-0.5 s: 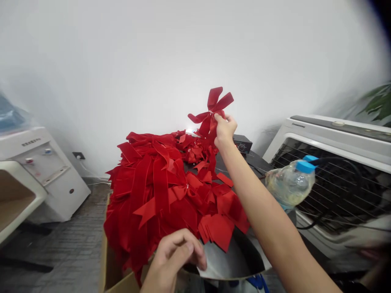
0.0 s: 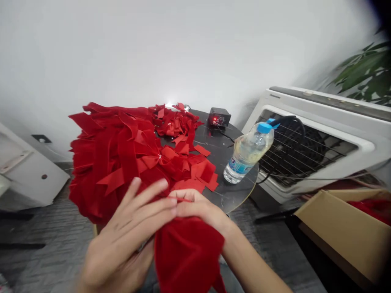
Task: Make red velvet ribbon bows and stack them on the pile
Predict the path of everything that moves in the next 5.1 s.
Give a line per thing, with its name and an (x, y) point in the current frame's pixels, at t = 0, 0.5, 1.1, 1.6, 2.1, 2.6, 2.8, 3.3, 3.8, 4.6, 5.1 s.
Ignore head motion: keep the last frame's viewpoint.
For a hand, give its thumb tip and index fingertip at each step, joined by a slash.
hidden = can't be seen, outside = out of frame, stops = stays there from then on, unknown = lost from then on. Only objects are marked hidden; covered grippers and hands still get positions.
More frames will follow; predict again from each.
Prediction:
red velvet ribbon bow: (185, 248) (139, 205) (161, 204) (187, 196) (184, 195) (180, 194) (191, 204) (194, 203) (190, 201) (193, 196) (196, 195)
short red velvet strip: hidden hidden (190, 192) (208, 190) (210, 196) (212, 196) (211, 202) (215, 201) (216, 200) (210, 205) (203, 205)
left hand: (163, 227)/(178, 214) (156, 201)/(145, 207) (176, 193)/(168, 199) (202, 192)/(192, 189) (201, 196)/(192, 194) (195, 193)/(186, 191) (197, 191)/(193, 193) (216, 210)/(202, 202) (206, 198)/(197, 199) (215, 202)/(203, 194) (209, 199)/(205, 194)
right hand: (171, 212)/(168, 206) (197, 202)/(197, 192) (192, 203)/(192, 194) (215, 189)/(211, 189) (213, 210)/(212, 191) (221, 203)/(221, 197) (221, 212)/(222, 204) (226, 202)/(226, 200) (224, 202)/(225, 200) (222, 203)/(221, 197) (216, 206)/(216, 201)

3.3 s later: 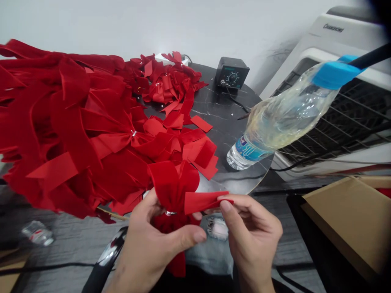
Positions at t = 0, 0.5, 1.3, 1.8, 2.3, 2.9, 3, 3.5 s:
red velvet ribbon bow: (173, 203) (167, 201) (172, 195) (178, 191) (185, 197) (176, 195) (171, 193) (162, 195)
short red velvet strip: (205, 201) (206, 201) (197, 204) (187, 205) (185, 211) (209, 184) (213, 189) (183, 226)
left hand: (203, 217)/(187, 200) (191, 197)/(178, 198) (204, 206)/(187, 191) (196, 199)/(192, 189) (186, 202)/(186, 213) (186, 201)/(188, 188) (179, 195)/(178, 191) (182, 216)/(168, 181)
right hand: (220, 203)/(220, 202) (218, 203)/(219, 202) (214, 202)/(214, 194) (206, 207)/(206, 200) (202, 206)/(202, 200) (228, 191)/(225, 189) (229, 194)/(225, 193) (207, 216)/(202, 222)

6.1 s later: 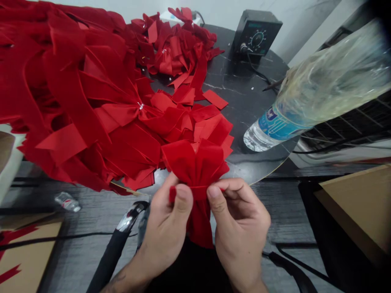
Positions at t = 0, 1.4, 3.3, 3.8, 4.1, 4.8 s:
red velvet ribbon bow: (197, 179) (191, 177) (161, 196) (187, 176) (200, 174) (196, 196)
short red velvet strip: (197, 194) (196, 193) hidden (194, 180) (212, 172) (203, 191)
left hand: (189, 182)/(191, 170) (205, 203)/(198, 187) (166, 194)/(164, 173) (212, 224)/(204, 191) (196, 206)/(205, 210) (203, 195)/(204, 216)
right hand: (210, 185)/(212, 194) (196, 193)/(203, 194) (198, 191)/(176, 187) (197, 184)/(194, 180) (211, 174)/(214, 169) (209, 197)/(201, 188)

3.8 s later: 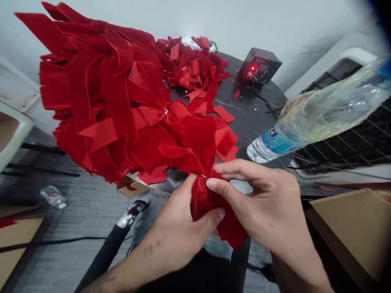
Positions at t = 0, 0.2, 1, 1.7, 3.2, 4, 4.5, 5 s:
red velvet ribbon bow: (203, 173) (214, 172) (213, 188) (199, 175) (197, 187) (193, 184) (195, 181) (195, 185)
short red velvet strip: (209, 177) (226, 170) (220, 185) (209, 177) (209, 186) (202, 185) (201, 182) (200, 188)
left hand: (223, 215)/(215, 188) (209, 199)/(215, 205) (219, 187)/(219, 205) unknown
right hand: (213, 179)/(212, 175) (225, 172)/(228, 168) (224, 190)/(219, 181) (213, 197)/(216, 180) (224, 191)/(213, 194) (204, 192)/(208, 173) (204, 190)/(208, 170) (204, 201)/(210, 165)

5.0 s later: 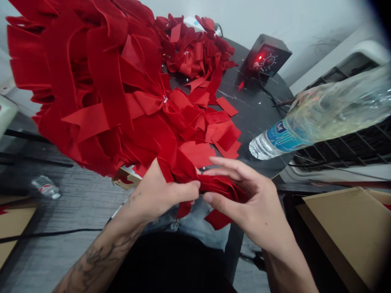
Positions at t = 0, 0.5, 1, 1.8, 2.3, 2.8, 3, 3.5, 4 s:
red velvet ribbon bow: (195, 181) (175, 154) (197, 169) (187, 163) (199, 168) (198, 166) (202, 166) (198, 172) (204, 184)
short red velvet strip: (201, 184) (178, 155) (201, 172) (193, 163) (204, 169) (204, 167) (206, 167) (207, 178) (211, 189)
left hand: (201, 185)/(199, 183) (180, 155)/(175, 162) (200, 172)/(195, 183) (191, 162)/(185, 178) (203, 170)/(200, 184) (205, 167)/(199, 173) (205, 166)/(200, 175) (207, 180)/(196, 193) (209, 200)/(205, 199)
right hand: (205, 198)/(212, 161) (240, 211)/(251, 202) (238, 223)/(235, 189) (246, 198)/(249, 192) (240, 220)/(233, 208) (216, 209)/(212, 212) (226, 207)/(231, 194) (220, 190)/(213, 187) (214, 196)/(222, 181)

